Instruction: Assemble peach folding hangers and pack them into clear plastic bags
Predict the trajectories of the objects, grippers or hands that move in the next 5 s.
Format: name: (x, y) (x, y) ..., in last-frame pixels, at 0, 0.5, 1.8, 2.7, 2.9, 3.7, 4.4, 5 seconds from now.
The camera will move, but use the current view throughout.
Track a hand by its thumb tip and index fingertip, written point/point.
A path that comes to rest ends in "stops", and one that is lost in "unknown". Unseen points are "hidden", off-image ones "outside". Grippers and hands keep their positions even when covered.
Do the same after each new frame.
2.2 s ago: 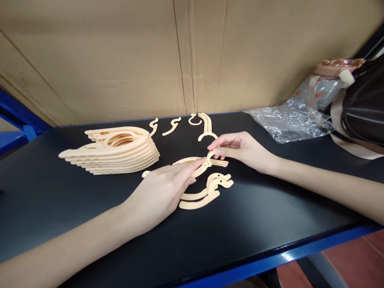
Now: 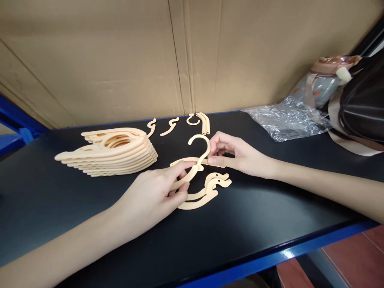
peach hanger body with hook: (197, 167) (182, 158) (176, 168) (183, 169) (183, 169) (182, 173) stops
peach hanger arm: (205, 162) (206, 154) (211, 156) (203, 160) (203, 160) (202, 165) (202, 165) (202, 168)
left hand: (187, 184)/(199, 166) (184, 171)/(187, 149) (184, 161)/(189, 159) (189, 163)/(196, 155) (188, 164)/(195, 160) (193, 167)/(192, 170) (193, 164)/(189, 169) (191, 169)/(186, 174)
right hand: (209, 164)/(214, 156) (220, 153)/(199, 138) (209, 162)/(212, 159) (209, 158)/(208, 157) (207, 160)/(209, 157) (207, 164)/(209, 161) (207, 164)/(208, 161) (208, 169)/(210, 163)

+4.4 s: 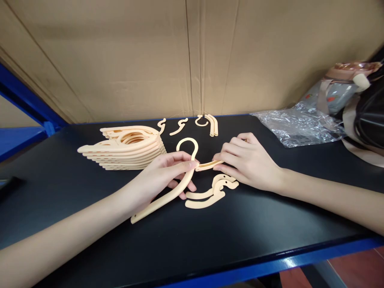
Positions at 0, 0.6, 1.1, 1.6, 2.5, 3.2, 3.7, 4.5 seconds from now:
peach hanger body with hook: (191, 170) (190, 172) (191, 172) (189, 174) (189, 173) (194, 167) (199, 171) (214, 170)
peach hanger arm: (210, 165) (210, 168) (210, 171) (209, 174) (209, 174) (216, 167) (220, 158) (205, 149)
left hand: (202, 164)/(198, 168) (200, 168)/(195, 173) (200, 164)/(196, 174) (203, 164)/(192, 175) (199, 165)/(189, 175) (203, 172)/(200, 169) (194, 180)/(184, 192) (207, 185)/(206, 177)
right hand: (215, 164)/(216, 162) (216, 169)/(218, 163) (215, 174)/(218, 167) (213, 178)/(224, 171) (213, 177)/(222, 174) (213, 177)/(224, 167) (214, 173)/(215, 159) (219, 161)/(214, 162)

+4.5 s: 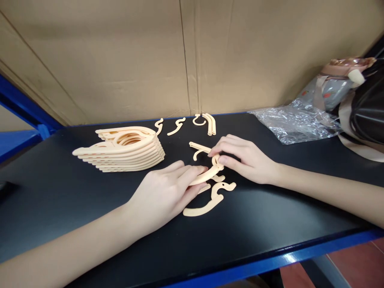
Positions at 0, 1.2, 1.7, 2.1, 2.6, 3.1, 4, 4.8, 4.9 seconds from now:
peach hanger body with hook: (212, 170) (222, 164) (215, 167) (222, 165) (210, 168) (222, 163) (210, 171) stops
peach hanger arm: (203, 148) (209, 152) (206, 154) (208, 153) (211, 151) (208, 153) (206, 152) stops
peach hanger end clip: (207, 185) (204, 184) (204, 180) (195, 173) (198, 185) (192, 172) (192, 180) (193, 178) (193, 177)
left hand: (205, 184)/(204, 177) (201, 184)/(205, 182) (200, 183)/(202, 180) (187, 168)/(196, 168) (208, 191)/(197, 180) (189, 175)/(185, 184) (208, 189)/(183, 192) (202, 184)/(187, 187) (201, 184)/(188, 185)
right hand: (217, 160)/(212, 161) (223, 150)/(218, 152) (221, 163)/(216, 169) (220, 171)/(212, 169) (215, 179)/(213, 176) (216, 168)/(211, 165) (215, 177)/(212, 178) (213, 178)/(207, 175) (213, 179)/(207, 176)

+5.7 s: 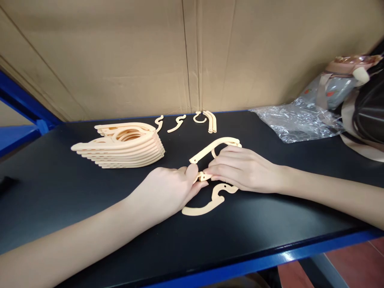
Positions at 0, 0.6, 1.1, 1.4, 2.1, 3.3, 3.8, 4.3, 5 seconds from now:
peach hanger body with hook: (209, 173) (208, 173) (208, 173) (208, 174) (208, 175) (211, 178) (220, 176) (225, 172) (217, 167)
peach hanger arm: (209, 148) (207, 148) (208, 148) (209, 149) (207, 153) (207, 154) (205, 157) (217, 127) (223, 123)
peach hanger end clip: (196, 178) (194, 178) (196, 177) (196, 178) (197, 180) (193, 185) (193, 186) (193, 159) (207, 166)
left hand: (205, 180)/(188, 181) (205, 181)/(185, 186) (203, 182)/(187, 183) (202, 182)/(186, 185) (204, 181)/(187, 184) (203, 181)/(188, 185) (197, 186)/(193, 192) (184, 176)/(201, 182) (204, 181)/(204, 173)
right hand: (213, 177)/(207, 175) (214, 178)/(207, 177) (214, 178)/(208, 176) (214, 178)/(209, 177) (216, 178)/(209, 179) (215, 181)/(208, 174) (217, 157)/(215, 161) (225, 135)/(218, 141) (225, 136)/(216, 130)

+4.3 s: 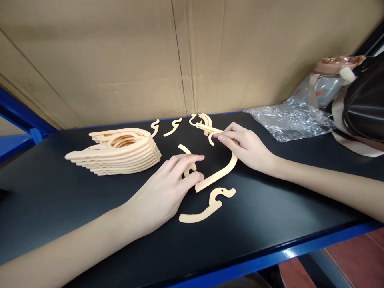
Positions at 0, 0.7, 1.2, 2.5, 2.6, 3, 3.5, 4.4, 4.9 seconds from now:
peach hanger body with hook: (221, 174) (213, 169) (216, 170) (202, 163) (201, 163) (197, 164) stops
peach hanger arm: (212, 130) (218, 126) (213, 132) (206, 182) (204, 181) (199, 185) (199, 169) (203, 185) (195, 211)
peach hanger end clip: (190, 162) (203, 169) (191, 165) (201, 156) (199, 155) (195, 151) (194, 152) (196, 152) (200, 155)
peach hanger end clip: (212, 206) (212, 206) (212, 206) (212, 206) (212, 206) (213, 206) (237, 163) (241, 158) (229, 168)
left hand: (181, 180)/(198, 185) (200, 185)/(200, 177) (188, 169)/(194, 163) (198, 182)/(203, 175) (198, 180)/(200, 172) (188, 173)/(195, 169) (173, 173)/(192, 168) (179, 175)/(193, 168) (178, 176)/(194, 169)
right hand: (220, 138)/(213, 143) (220, 138)/(212, 133) (218, 146)/(215, 153) (213, 171)/(211, 170) (214, 180)/(207, 176) (218, 198)/(211, 193) (227, 160)/(235, 171) (239, 166)/(241, 165) (225, 180)/(233, 178)

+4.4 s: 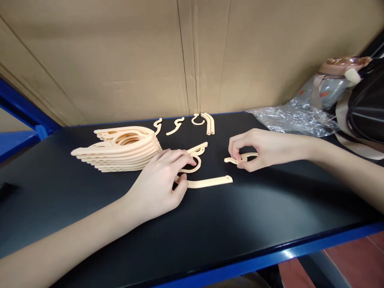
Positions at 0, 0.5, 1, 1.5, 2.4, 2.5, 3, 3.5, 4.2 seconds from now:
peach hanger body with hook: (197, 162) (197, 162) (195, 156) (192, 157) (198, 155) (198, 155) (198, 157) (199, 157) (199, 153)
peach hanger arm: (205, 183) (197, 209) (200, 196) (202, 184) (203, 171) stops
peach hanger end clip: (244, 158) (231, 167) (223, 167) (221, 165) (221, 164) (221, 164) (222, 169) (222, 172) (222, 165)
left hand: (181, 173)/(196, 167) (181, 174)/(197, 168) (208, 205)/(206, 185) (203, 189)/(194, 191) (199, 178)/(199, 174) (200, 178)/(199, 175) (202, 179)/(200, 176) (202, 180)/(198, 181) (200, 178)/(200, 180)
right hand: (241, 166)/(243, 165) (228, 179)/(235, 177) (223, 172)/(225, 176) (222, 168)/(223, 175) (224, 167)/(226, 178) (224, 168)/(225, 178) (225, 173)/(218, 175) (226, 175)/(219, 175) (224, 168)/(228, 178)

